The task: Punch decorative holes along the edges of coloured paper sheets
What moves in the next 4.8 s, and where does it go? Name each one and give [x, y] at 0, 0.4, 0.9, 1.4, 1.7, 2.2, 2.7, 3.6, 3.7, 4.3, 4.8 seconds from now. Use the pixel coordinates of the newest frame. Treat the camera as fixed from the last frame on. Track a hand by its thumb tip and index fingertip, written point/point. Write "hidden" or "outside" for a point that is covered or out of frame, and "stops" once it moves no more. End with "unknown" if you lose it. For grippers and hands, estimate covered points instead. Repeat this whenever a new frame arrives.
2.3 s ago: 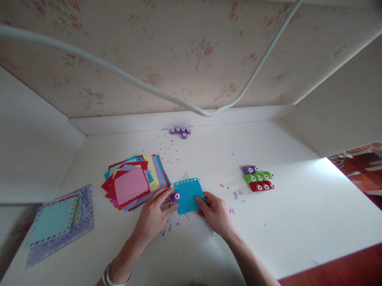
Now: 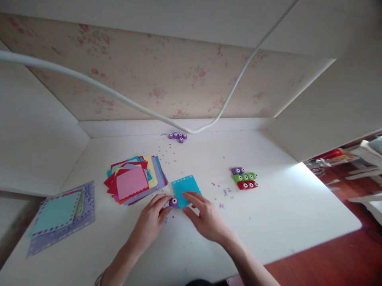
purple craft punch: [173, 203] [199, 198] [248, 168] stops
purple craft punch: [181, 140] [181, 140] [181, 140] [181, 140] [181, 140] [180, 144] [169, 204] [169, 200] stops
left hand: [170, 206]/[174, 198] [181, 213]/[184, 203] [175, 213]/[179, 211] [175, 212]/[179, 210] [175, 212]/[180, 210] [173, 212]/[177, 213] [168, 209]/[168, 197] [169, 205]/[169, 196] stops
right hand: [187, 207]/[181, 194] [204, 199]/[201, 196] [249, 166]/[250, 167] [246, 161]/[243, 162] [196, 153]/[195, 151] [179, 144]/[177, 144] [174, 207]/[166, 199] [194, 191]/[196, 198] [192, 193]/[196, 201] stops

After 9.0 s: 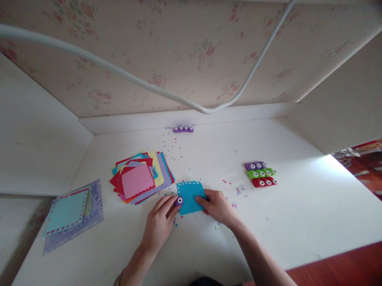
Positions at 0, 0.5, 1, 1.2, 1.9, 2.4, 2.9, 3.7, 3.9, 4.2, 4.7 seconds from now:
purple craft punch: [179, 201] [179, 201] [179, 201] [179, 201] [179, 202] [179, 200] [173, 199] [186, 212] [197, 212] [272, 166] [272, 164]
left hand: [177, 207]/[179, 197] [178, 207]/[179, 197] [178, 207]/[178, 198] [178, 207]/[179, 198] [179, 201]/[183, 198] [180, 198]/[182, 201] [172, 197]/[175, 196] [184, 217]/[182, 200] [193, 219]/[191, 202] [184, 218]/[184, 207] [180, 218]/[183, 212]
right hand: [198, 198]/[203, 206] [198, 198]/[203, 206] [199, 198]/[203, 207] [199, 198]/[203, 207] [199, 198]/[202, 206] [199, 198]/[202, 206] [201, 198]/[204, 205] [194, 219]/[184, 208] [201, 218]/[195, 211] [275, 169]/[274, 164] [271, 164]/[269, 163]

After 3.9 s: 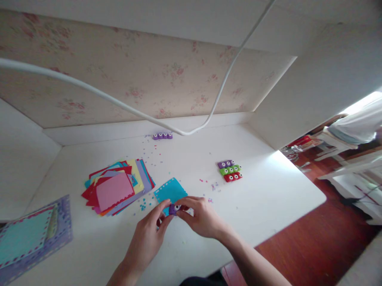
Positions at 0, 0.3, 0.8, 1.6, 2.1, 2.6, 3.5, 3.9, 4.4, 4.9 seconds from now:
blue paper square: [171, 194] [171, 194] [171, 194] [170, 199] [177, 203] [173, 194] [168, 192] stops
purple craft punch: [174, 209] [234, 162] stops
purple craft punch: [155, 137] [155, 137] [155, 137] [153, 145] [151, 150] [152, 203] [154, 203] stops
left hand: [171, 216]/[170, 201] [164, 217]/[164, 207] [159, 219]/[163, 213] [157, 142]/[156, 137] [153, 152]/[153, 149] [152, 208]/[154, 200] [153, 208]/[156, 199] stops
right hand: [177, 212]/[172, 207] [236, 163]/[236, 161] [236, 161]/[235, 161] [179, 197]/[183, 181] [188, 201]/[189, 195] [184, 192]/[184, 194] [180, 191]/[179, 195] stops

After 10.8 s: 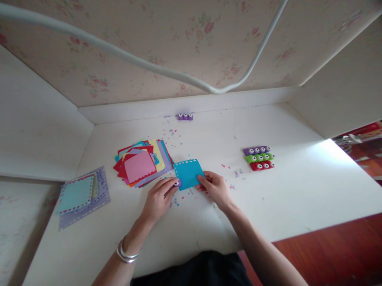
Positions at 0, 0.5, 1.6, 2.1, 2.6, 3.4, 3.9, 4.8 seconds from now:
purple craft punch: [177, 184] [178, 184] [178, 183] [176, 181] [173, 183] [172, 190] [233, 160] [248, 143]
left hand: [177, 189]/[180, 181] [177, 188]/[180, 180] [175, 183]/[178, 178] [178, 179]/[177, 184] [174, 181]/[173, 186] [170, 196]/[168, 181] [184, 202]/[185, 189] [178, 199]/[182, 194]
right hand: [198, 175]/[196, 178] [198, 176]/[195, 178] [197, 177]/[194, 180] [196, 177]/[194, 181] [197, 177]/[195, 181] [188, 190]/[183, 176] [239, 162]/[237, 158] [246, 143]/[250, 140]

